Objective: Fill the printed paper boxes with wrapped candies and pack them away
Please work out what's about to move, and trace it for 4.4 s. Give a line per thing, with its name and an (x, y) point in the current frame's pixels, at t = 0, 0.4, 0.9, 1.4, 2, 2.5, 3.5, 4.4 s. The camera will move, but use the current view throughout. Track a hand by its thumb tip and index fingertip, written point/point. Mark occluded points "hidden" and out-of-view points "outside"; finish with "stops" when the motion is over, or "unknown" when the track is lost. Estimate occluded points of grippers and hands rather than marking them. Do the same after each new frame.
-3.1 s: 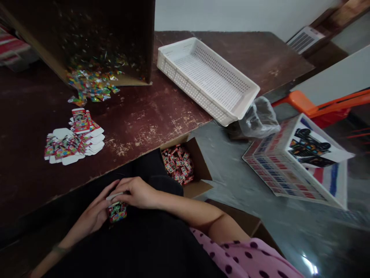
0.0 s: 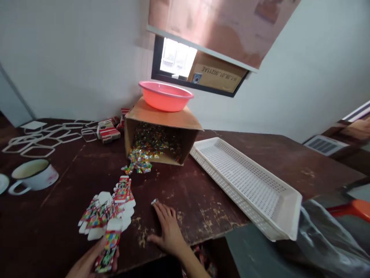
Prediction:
printed paper candy box: (108, 249) outside outside outside hidden hidden hidden hidden
printed paper candy box: (123, 189) (123, 189) (123, 189) (123, 189) (123, 189) (127, 189) outside hidden
wrapped candy: (154, 202) (139, 248) hidden hidden hidden hidden hidden hidden
left hand: (110, 238)/(119, 241) (126, 263)/(135, 261) (115, 265)/(125, 267) outside (106, 235)/(112, 221) (115, 230)/(117, 213) outside (127, 248)/(134, 239)
right hand: (151, 232)/(155, 203) (142, 253)/(142, 246) (120, 272)/(119, 260) outside/(125, 275) (160, 225)/(157, 220) (137, 196)/(131, 197) outside unknown

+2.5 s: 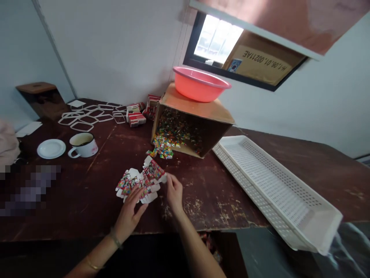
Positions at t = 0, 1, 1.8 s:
printed paper candy box: (154, 169) (156, 237) hidden
left hand: (147, 200)/(148, 187) (157, 255)/(158, 252) (160, 216)/(164, 210)
right hand: (165, 177)/(159, 177) (153, 248)/(154, 241) unknown

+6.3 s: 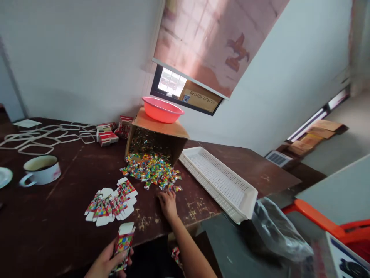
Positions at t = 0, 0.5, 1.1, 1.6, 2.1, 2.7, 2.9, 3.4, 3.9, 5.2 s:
printed paper candy box: (123, 249) outside hidden hidden outside (193, 250) hidden hidden hidden hidden
printed paper candy box: hidden hidden hidden hidden hidden hidden hidden (127, 187) (133, 187) outside
wrapped candy: (158, 195) (145, 252) hidden hidden hidden hidden hidden hidden hidden hidden
left hand: (128, 244)/(129, 240) outside/(137, 270) unknown
right hand: (161, 195)/(159, 195) (137, 264)/(140, 254) unknown

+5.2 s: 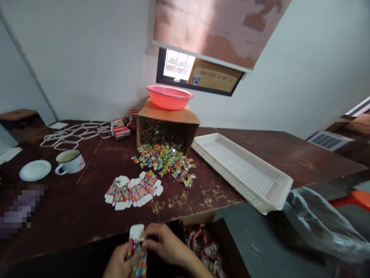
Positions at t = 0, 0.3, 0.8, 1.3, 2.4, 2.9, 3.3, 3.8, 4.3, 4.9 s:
printed paper candy box: (137, 253) outside outside outside (145, 238) (152, 215) (146, 223) (143, 235) (140, 234) (141, 227)
wrapped candy: hidden hidden hidden hidden (181, 187) (169, 196) (158, 219) hidden hidden hidden
left hand: (145, 249)/(142, 254) (135, 267)/(131, 242) outside outside unknown
right hand: (142, 245)/(141, 243) (147, 252)/(144, 260) outside outside (184, 192)/(183, 186) (167, 211)/(168, 199) (161, 219)/(157, 216) (152, 217)/(146, 212) (151, 226)/(147, 220) (145, 222)/(140, 217)

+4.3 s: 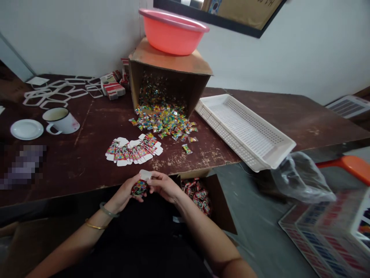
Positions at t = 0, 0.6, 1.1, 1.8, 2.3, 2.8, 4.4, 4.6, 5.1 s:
printed paper candy box: (140, 186) (141, 181) (156, 187) hidden hidden hidden hidden hidden hidden
printed paper candy box: hidden hidden (152, 141) (157, 139) (156, 194) (166, 194) (145, 231) (144, 231) (144, 226)
left hand: (141, 174)/(148, 182) (143, 175)/(148, 177) (154, 181)/(158, 177) (145, 167)/(147, 165) (153, 192)/(152, 182) (161, 194)/(155, 194) (144, 231)/(152, 222) stops
right hand: (150, 180)/(146, 176) (144, 177)/(139, 173) (166, 177)/(161, 172) (158, 144)/(159, 140) (150, 183)/(150, 179) (160, 191)/(159, 191) (143, 219)/(141, 219) (144, 222)/(138, 222) (147, 230)/(135, 232)

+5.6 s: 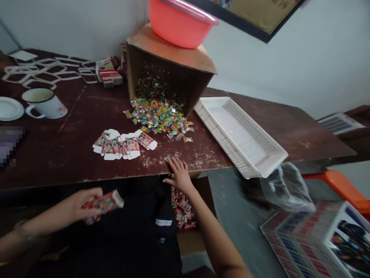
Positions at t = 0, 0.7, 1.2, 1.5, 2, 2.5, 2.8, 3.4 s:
printed paper candy box: (122, 210) (122, 187) (119, 191) (121, 191) hidden hidden hidden hidden
printed paper candy box: (146, 141) (146, 141) (146, 141) (146, 141) (146, 141) (144, 149) (130, 183) (133, 197)
right hand: (170, 169)/(171, 157) (137, 180)/(134, 174) (125, 188)/(118, 181) (127, 186)/(121, 178) (154, 153)/(153, 149) (147, 148)/(146, 148) (134, 175)/(126, 169) (135, 190)/(134, 188)

